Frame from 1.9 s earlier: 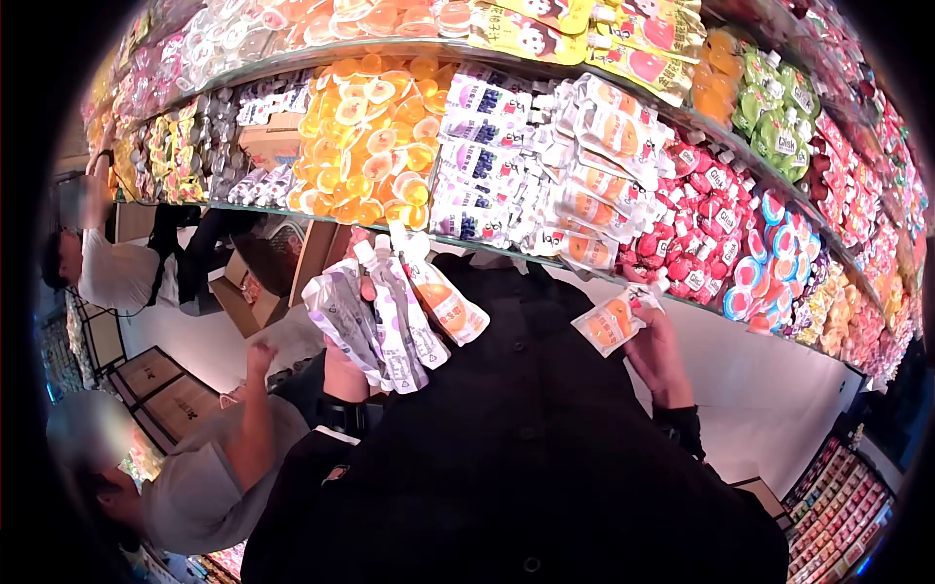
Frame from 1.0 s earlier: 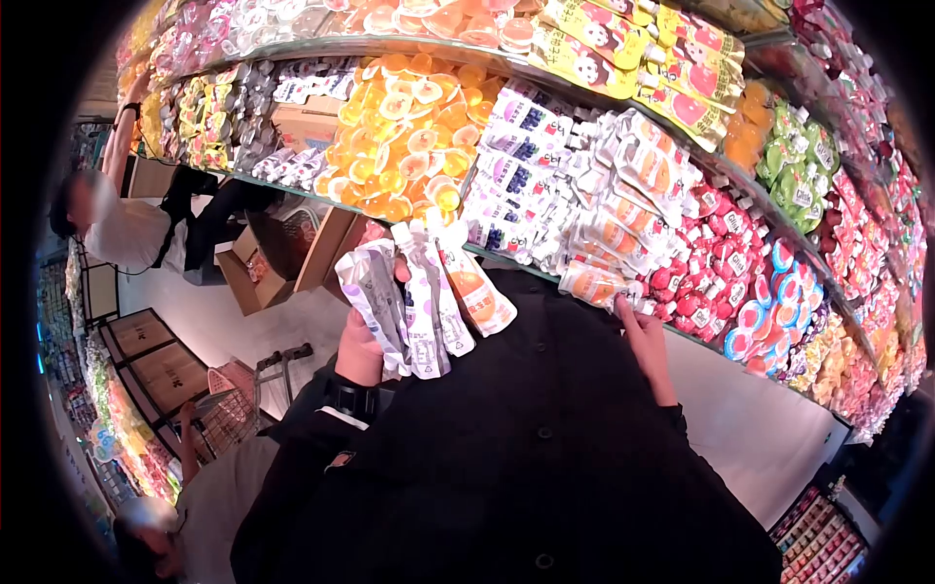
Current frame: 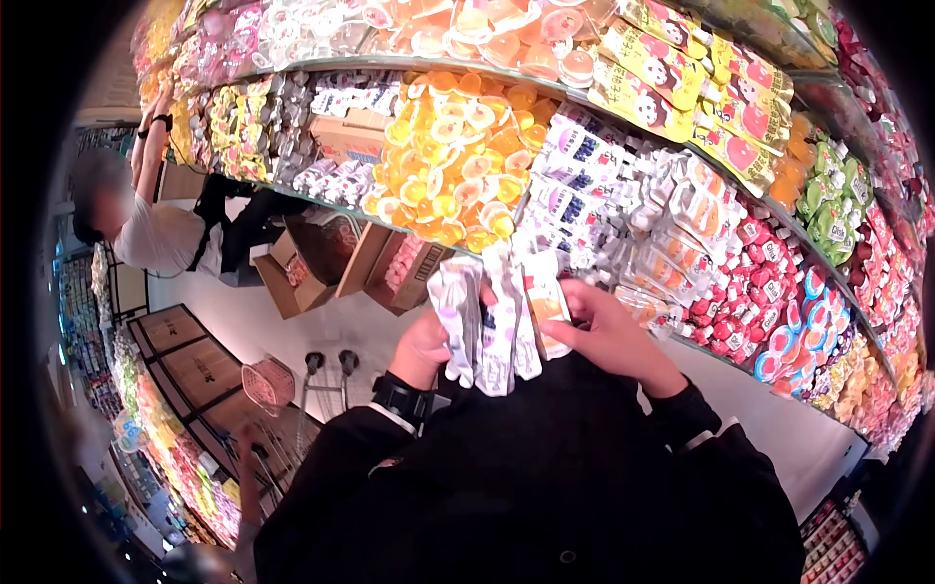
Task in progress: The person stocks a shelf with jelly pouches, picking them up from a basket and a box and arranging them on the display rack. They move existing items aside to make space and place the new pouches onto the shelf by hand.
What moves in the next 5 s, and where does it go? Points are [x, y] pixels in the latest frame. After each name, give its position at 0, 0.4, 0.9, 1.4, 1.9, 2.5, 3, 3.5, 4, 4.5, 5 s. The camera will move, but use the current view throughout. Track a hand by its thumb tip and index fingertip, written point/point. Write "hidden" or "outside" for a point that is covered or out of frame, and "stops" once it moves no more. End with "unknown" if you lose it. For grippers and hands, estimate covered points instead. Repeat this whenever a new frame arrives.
orange jelly pouch: [643, 308] [643, 308] [643, 308] [643, 308] [643, 308] [615, 329] [623, 328] [638, 346] [654, 368] [672, 392] [727, 318]
orange jelly pouch: [548, 307] [674, 314] [673, 270] [670, 283] [655, 291] [644, 304] [647, 307] [654, 306] [663, 310] [686, 347] [706, 180]
bunch of blueberry jelly pouches: [462, 315] [387, 266] [427, 228] [486, 228] [583, 264] [574, 251] [591, 288] [594, 292] [593, 297] [606, 326] [631, 182]
blueberry jelly pouch: [522, 324] [439, 289] [481, 267] [535, 279] [604, 318] [599, 301] [608, 333] [615, 335] [614, 338] [645, 291] [686, 223]
blueberry jelly pouch: [497, 333] [414, 289] [454, 262] [508, 268] [588, 300] [583, 284] [595, 318] [600, 324] [599, 327] [626, 282] [660, 214]
left hand: [440, 285]/[473, 296] [384, 241]/[421, 255] [406, 222]/[475, 220] [475, 209]/[524, 229] [591, 248]/[616, 267] [583, 229]/[609, 253] [610, 281]/[617, 289] [615, 280]/[622, 288] [611, 289]/[620, 294] [609, 326]/[639, 310] [631, 167]/[657, 153]
right hand: [550, 324]/[545, 295] [662, 319]/[673, 304] [677, 270]/[671, 296] [674, 289]/[663, 315] [664, 306]/[658, 318] [660, 316]/[666, 324] [668, 338]/[676, 339] [673, 331]/[682, 327] [694, 331]/[690, 319] [718, 363]/[709, 363] [744, 215]/[740, 233]

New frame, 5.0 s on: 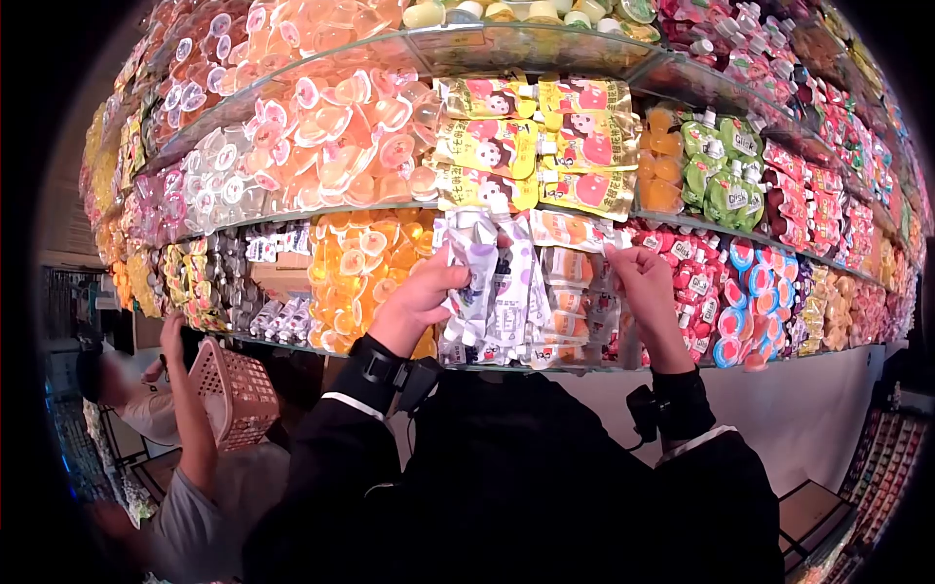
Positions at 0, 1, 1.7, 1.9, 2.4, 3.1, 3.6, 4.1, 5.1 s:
orange jelly pouch: [630, 345] [600, 323] [574, 345] [565, 324] [579, 304] [584, 308] [575, 317] stops
bunch of blueberry jelly pouches: [475, 277] [483, 376] [476, 379] [492, 365] [531, 351] [516, 360] [432, 375] [370, 387] [384, 343]
blueberry jelly pouch: [536, 289] [544, 411] [546, 399] [557, 387] [558, 383] [560, 378] [490, 380] [416, 352] [447, 332]
blueberry jelly pouch: [510, 292] [518, 398] [508, 392] [524, 376] [533, 373] [544, 369] [469, 373] [401, 393] [393, 365]
left hand: [459, 272]/[500, 235] [465, 374]/[517, 340] [473, 366]/[509, 344] [490, 364]/[518, 330] [531, 352]/[540, 326] [515, 352]/[538, 321] [416, 358]/[452, 332] [357, 376]/[393, 359] [389, 330]/[422, 329]
right hand: [612, 245]/[616, 262] [678, 298]/[677, 283] [604, 358]/[599, 340] [598, 324]/[596, 313] [593, 314]/[604, 300] [577, 336]/[588, 303] [529, 386]/[532, 349] [448, 378]/[452, 353] [484, 343]/[489, 336]

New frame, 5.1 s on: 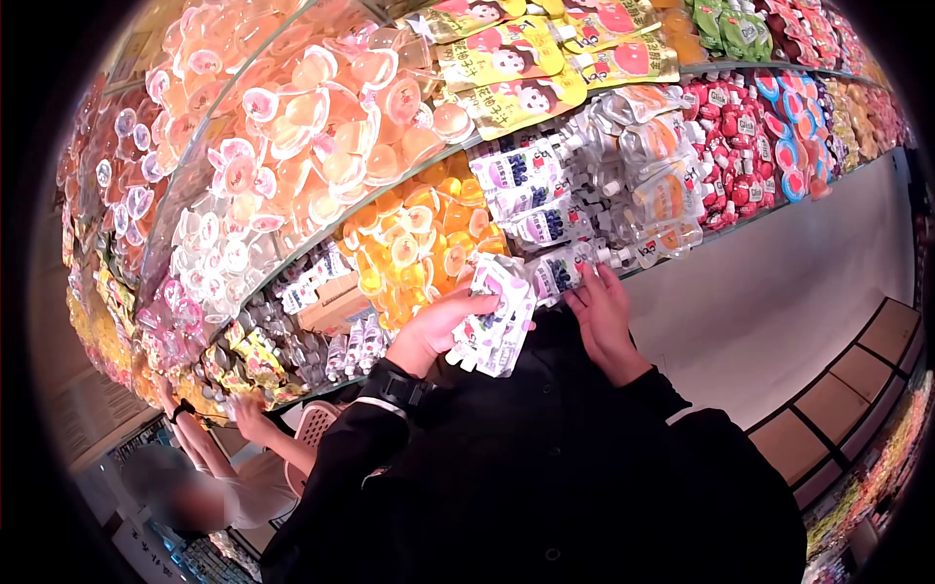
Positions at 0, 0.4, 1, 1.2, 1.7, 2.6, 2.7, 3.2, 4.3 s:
bunch of blueberry jelly pouches: [491, 315] [505, 298] [520, 285] [519, 287] [506, 326] [500, 278] [508, 265] [527, 259] [484, 220]
blueberry jelly pouch: [562, 269] [577, 263] [584, 252] [587, 245] [587, 245] hidden hidden hidden hidden
blueberry jelly pouch: [513, 334] [529, 321] [545, 302] [549, 303] [561, 305] [560, 228] [560, 225] hidden hidden
left hand: [493, 299]/[521, 280] [518, 275]/[535, 266] [529, 260]/[547, 264] [523, 260]/[546, 259] [506, 332]/[537, 290] [515, 262]/[513, 241] [517, 252]/[516, 231] [524, 252]/[517, 226] [490, 231]/[480, 215]
right hand: [589, 264]/[586, 255] [579, 294]/[587, 260] [570, 301]/[566, 260] [581, 306]/[582, 261] [561, 338]/[573, 325] [563, 269]/[556, 234] [562, 264]/[558, 228] [543, 282]/[547, 255] [548, 206]/[518, 187]

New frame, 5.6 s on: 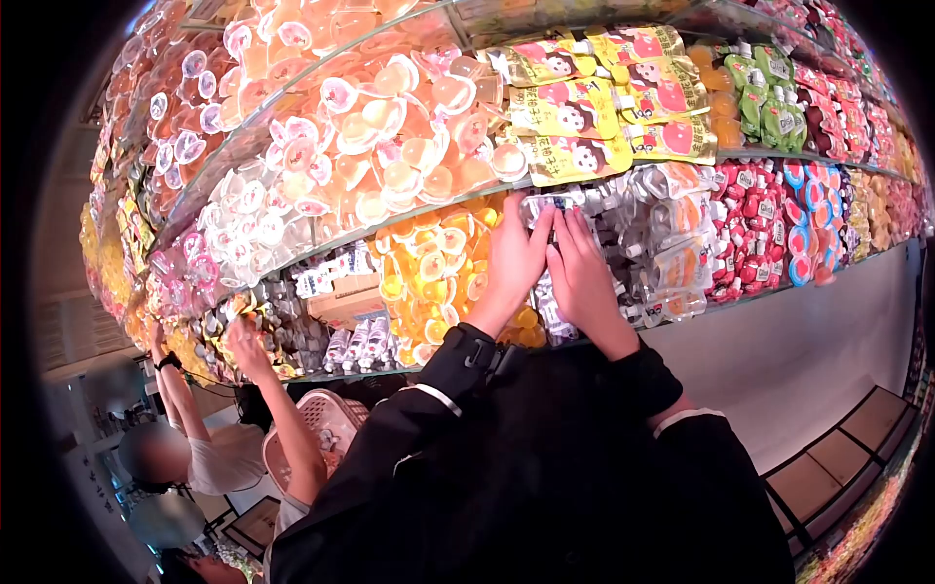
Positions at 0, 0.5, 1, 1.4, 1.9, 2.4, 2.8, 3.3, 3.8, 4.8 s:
small bunch of blueberry jelly pouches: [351, 261] [351, 261] [351, 261] [339, 263] [348, 275] [383, 311] [515, 324] [560, 336] [581, 279] [550, 211]
bunch of blueberry jelly pouches: [314, 277] [314, 277] [306, 287] [324, 267] [329, 276] [339, 272] [307, 300] [497, 356] [470, 350] [433, 322]
blueberry jelly pouch: hidden hidden hidden hidden hidden hidden hidden hidden [499, 331] [471, 312]
left hand: [549, 209]/[521, 194] [483, 231]/[471, 219] [309, 279]/[299, 281] [314, 291]/[303, 269] [315, 289]/[307, 272] [327, 288]/[315, 275] [324, 310]/[314, 301] [473, 373]/[512, 320] [439, 332]/[480, 326] [405, 305]/[440, 297]
right hand: [554, 250]/[561, 217] [540, 255]/[542, 228] [338, 298]/[317, 281] [333, 283]/[328, 252] [353, 295]/[331, 263] [353, 306]/[353, 309] [504, 288]/[482, 282] [553, 329]/[533, 301] [594, 267]/[584, 250] [565, 200]/[573, 200]

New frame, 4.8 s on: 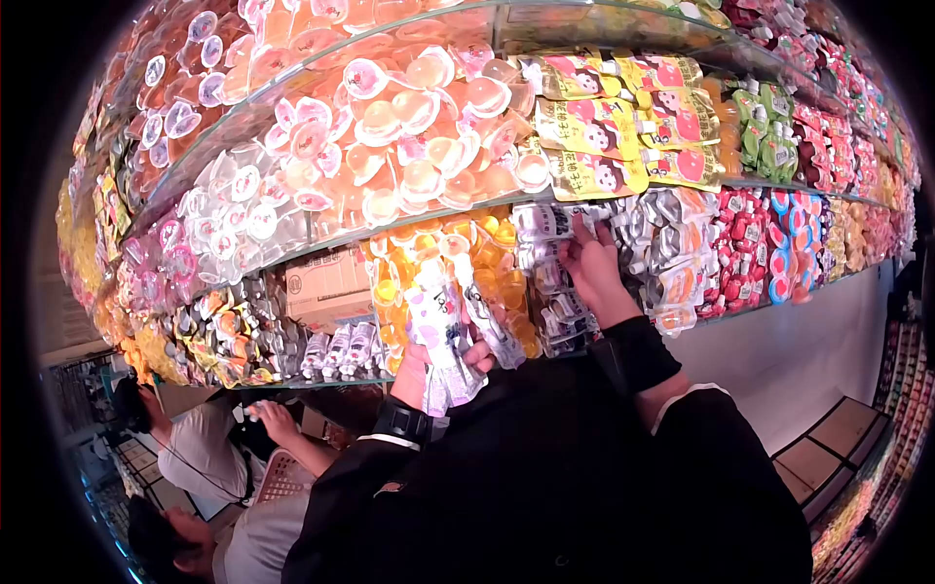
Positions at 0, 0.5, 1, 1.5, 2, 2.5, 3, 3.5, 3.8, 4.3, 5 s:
small bunch of blueberry jelly pouches: [555, 223] [539, 238] [551, 236] [558, 227] stops
bunch of blueberry jelly pouches: [446, 333] [433, 341] [446, 339] [454, 330] [488, 323] [494, 332] [498, 311] [508, 332] [517, 357] [528, 331] [515, 327]
blueberry jelly pouch: [492, 324] [483, 334] [495, 334] [500, 326] [532, 284] [571, 290] [559, 256] [562, 247] stops
blueberry jelly pouch: hidden hidden hidden hidden [511, 317] [520, 322] [519, 287] [586, 288] [571, 301] [567, 283] [563, 278]
left hand: [424, 315]/[465, 308] [237, 334]/[226, 320] [380, 332]/[412, 336] [421, 323]/[476, 310] [483, 318]/[513, 289] [495, 321]/[524, 294] [502, 283]/[527, 272] [528, 321]/[533, 270] [537, 349]/[549, 297] [556, 322]/[552, 279] [546, 319]/[539, 288]
right hand: [575, 215]/[579, 215] [551, 213]/[557, 201] [566, 226]/[569, 219] [570, 259]/[582, 232] [544, 276]/[542, 265] [596, 265]/[612, 246] [569, 265]/[570, 237] [587, 273]/[575, 267] [586, 293]/[574, 282] [595, 276]/[591, 292] [571, 274]/[574, 284]

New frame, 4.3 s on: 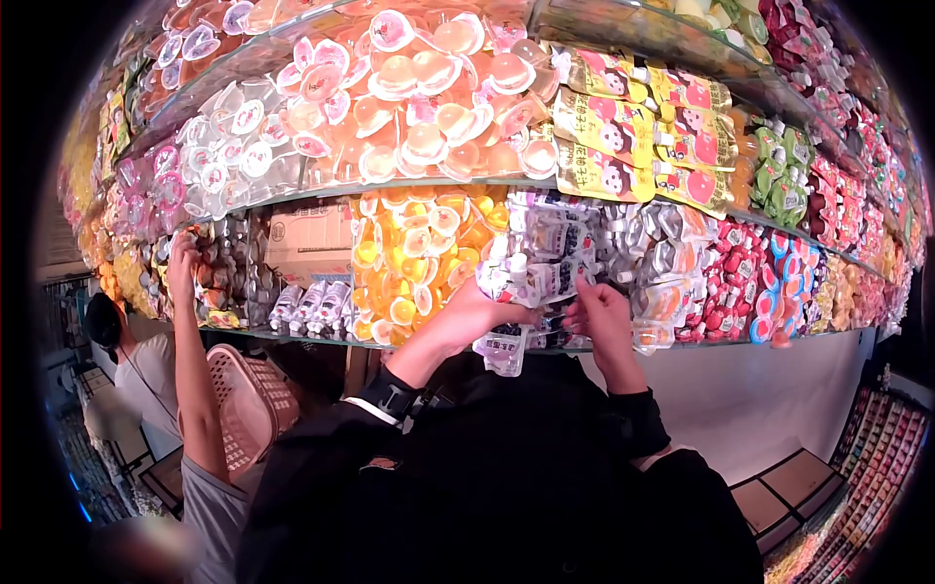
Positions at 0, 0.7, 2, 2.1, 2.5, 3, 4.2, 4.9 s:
bunch of blueberry jelly pouches: [504, 318] [492, 311] [544, 298] [540, 294] [515, 307] [517, 317] [555, 329] [554, 330]
left hand: [535, 314]/[538, 270] [525, 309]/[524, 277] [556, 294]/[537, 274] [552, 290]/[528, 274] [538, 303]/[522, 290] [522, 288]/[534, 286] [532, 345]/[556, 313] [548, 323]/[541, 309]
right hand: [582, 277]/[575, 292] [559, 269]/[560, 280] [580, 322]/[589, 298] [563, 330]/[579, 294] [549, 347]/[563, 300] [567, 328]/[575, 285] [584, 329]/[568, 344] [566, 309]/[553, 323]

